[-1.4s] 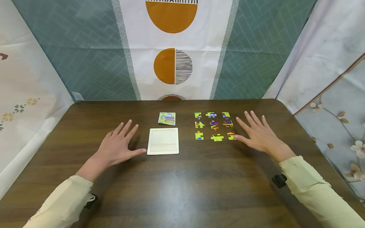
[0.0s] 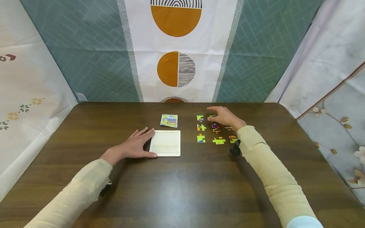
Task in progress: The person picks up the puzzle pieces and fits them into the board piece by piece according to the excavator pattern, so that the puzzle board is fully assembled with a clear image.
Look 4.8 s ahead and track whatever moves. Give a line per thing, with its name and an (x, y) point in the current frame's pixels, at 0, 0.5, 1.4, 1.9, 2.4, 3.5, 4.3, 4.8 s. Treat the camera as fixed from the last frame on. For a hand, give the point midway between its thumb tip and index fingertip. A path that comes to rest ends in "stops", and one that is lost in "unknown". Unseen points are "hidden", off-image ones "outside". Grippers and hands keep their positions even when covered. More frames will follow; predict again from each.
green corner puzzle piece with excavator arm: (200, 118) (200, 118) (199, 118) (196, 117) (191, 120) (174, 129) (160, 136) (158, 137)
right hand: (206, 114) (201, 115) (199, 117) (195, 116) (190, 119) (173, 129) (159, 136) (158, 137)

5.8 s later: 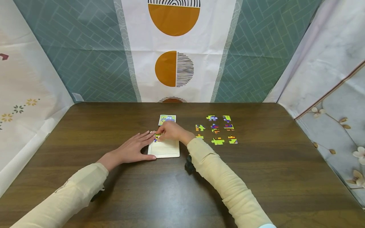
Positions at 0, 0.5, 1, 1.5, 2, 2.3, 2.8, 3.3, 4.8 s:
green edge puzzle piece with blue cab window: (212, 118) (212, 118) (212, 118) (212, 118) (212, 118) (212, 118) (211, 118) (211, 118) (193, 122)
right hand: (155, 138) (155, 135) (163, 127) (180, 117) (196, 114) (205, 114) (211, 116) (211, 117) (192, 122)

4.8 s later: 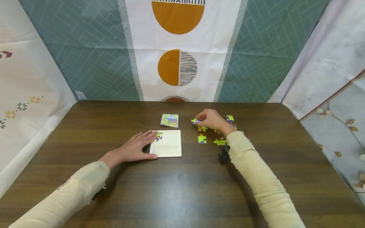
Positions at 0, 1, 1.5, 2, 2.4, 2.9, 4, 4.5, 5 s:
green edge puzzle piece with blue cab window: (196, 122) (175, 131) (169, 134) stops
right hand: (195, 122) (174, 131) (167, 134) (164, 135) stops

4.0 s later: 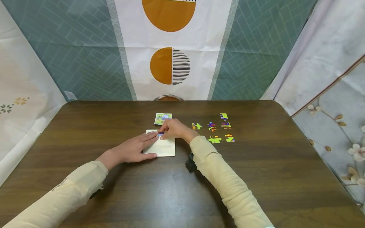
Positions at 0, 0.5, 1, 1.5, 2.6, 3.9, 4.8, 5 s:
right hand: (158, 136) (159, 135) (158, 135) (163, 126) (214, 112) (223, 117) (220, 113) (217, 113)

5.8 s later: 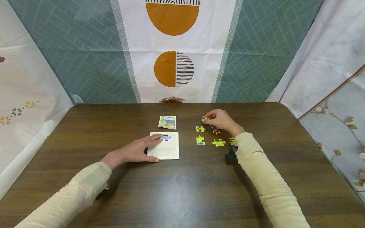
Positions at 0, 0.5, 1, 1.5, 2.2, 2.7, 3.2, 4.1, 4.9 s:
green corner puzzle piece with purple patch: (205, 119) (193, 126) (181, 130) (173, 134) (173, 136) stops
right hand: (203, 120) (191, 126) (178, 132) (170, 136) stops

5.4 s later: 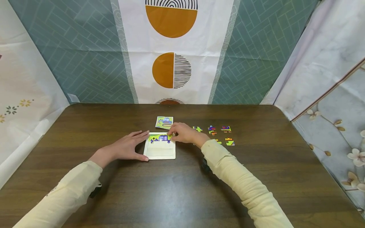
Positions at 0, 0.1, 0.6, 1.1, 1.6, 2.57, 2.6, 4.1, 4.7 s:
green and orange edge puzzle piece: (198, 129) (198, 129) (198, 129) (198, 129) (197, 130) (197, 129) (197, 129) (166, 137) (158, 141)
right hand: (167, 138) (167, 138) (172, 129) (190, 124) (197, 128) (196, 130) (196, 130) (165, 138) (157, 142)

